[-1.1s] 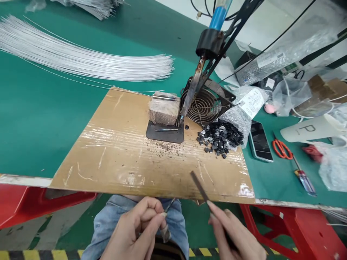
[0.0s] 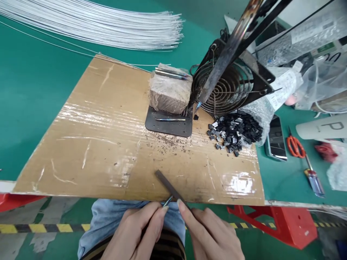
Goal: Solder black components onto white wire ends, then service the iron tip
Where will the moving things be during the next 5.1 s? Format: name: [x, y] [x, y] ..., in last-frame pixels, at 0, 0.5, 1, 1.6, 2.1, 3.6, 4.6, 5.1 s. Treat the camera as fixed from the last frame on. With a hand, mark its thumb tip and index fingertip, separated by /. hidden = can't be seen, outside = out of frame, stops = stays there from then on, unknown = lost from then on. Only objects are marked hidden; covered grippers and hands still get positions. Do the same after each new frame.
flat metal file: [176, 194] [180, 196] [179, 211] [174, 193] [178, 205] [174, 192] [183, 215] [180, 204]
left hand: [170, 212]/[169, 237] [162, 207]/[166, 235] [162, 205]/[162, 237] [157, 207]/[149, 236] [158, 208]/[151, 236] [160, 209]/[150, 238] stops
right hand: [196, 220]/[178, 206] [196, 221]/[186, 206] [197, 230]/[179, 219] [194, 221]/[181, 207] [200, 225]/[181, 213] [194, 220]/[179, 208] [202, 234]/[184, 223] [200, 226]/[183, 217]

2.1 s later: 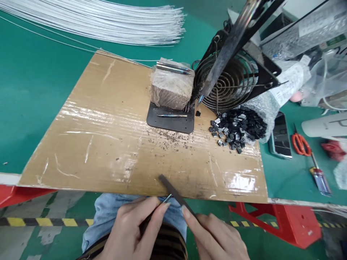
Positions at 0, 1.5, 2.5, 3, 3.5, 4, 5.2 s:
flat metal file: [179, 199] [175, 186] [184, 210] [180, 199] [174, 187] [178, 194] [182, 184]
right hand: [201, 220]/[182, 208] [195, 215]/[181, 203] [203, 229]/[185, 217] [202, 221]/[184, 211] [198, 217]/[182, 207] [199, 218]/[182, 207] [202, 211]/[188, 201]

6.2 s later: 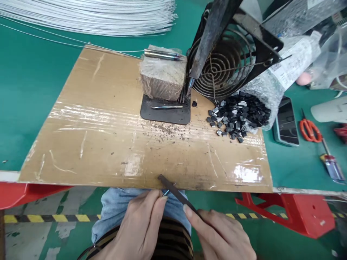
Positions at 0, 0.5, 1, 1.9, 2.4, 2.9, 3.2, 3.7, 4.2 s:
flat metal file: [181, 199] [183, 199] [178, 186] [176, 184] [182, 197] [186, 202] [182, 198] [186, 203] [177, 187]
left hand: [158, 196]/[162, 218] [160, 197]/[165, 219] [162, 193]/[167, 220] [160, 194]/[155, 224] [158, 197]/[155, 220] [162, 195]/[161, 220] [158, 198]/[160, 217] [159, 196]/[161, 219] [159, 195]/[161, 220]
right hand: [202, 217]/[185, 211] [204, 214]/[186, 207] [200, 211]/[183, 203] [201, 212]/[183, 203] [205, 216]/[185, 206] [207, 220]/[186, 209] [204, 217]/[185, 207] [205, 221]/[186, 211] [199, 212]/[182, 203]

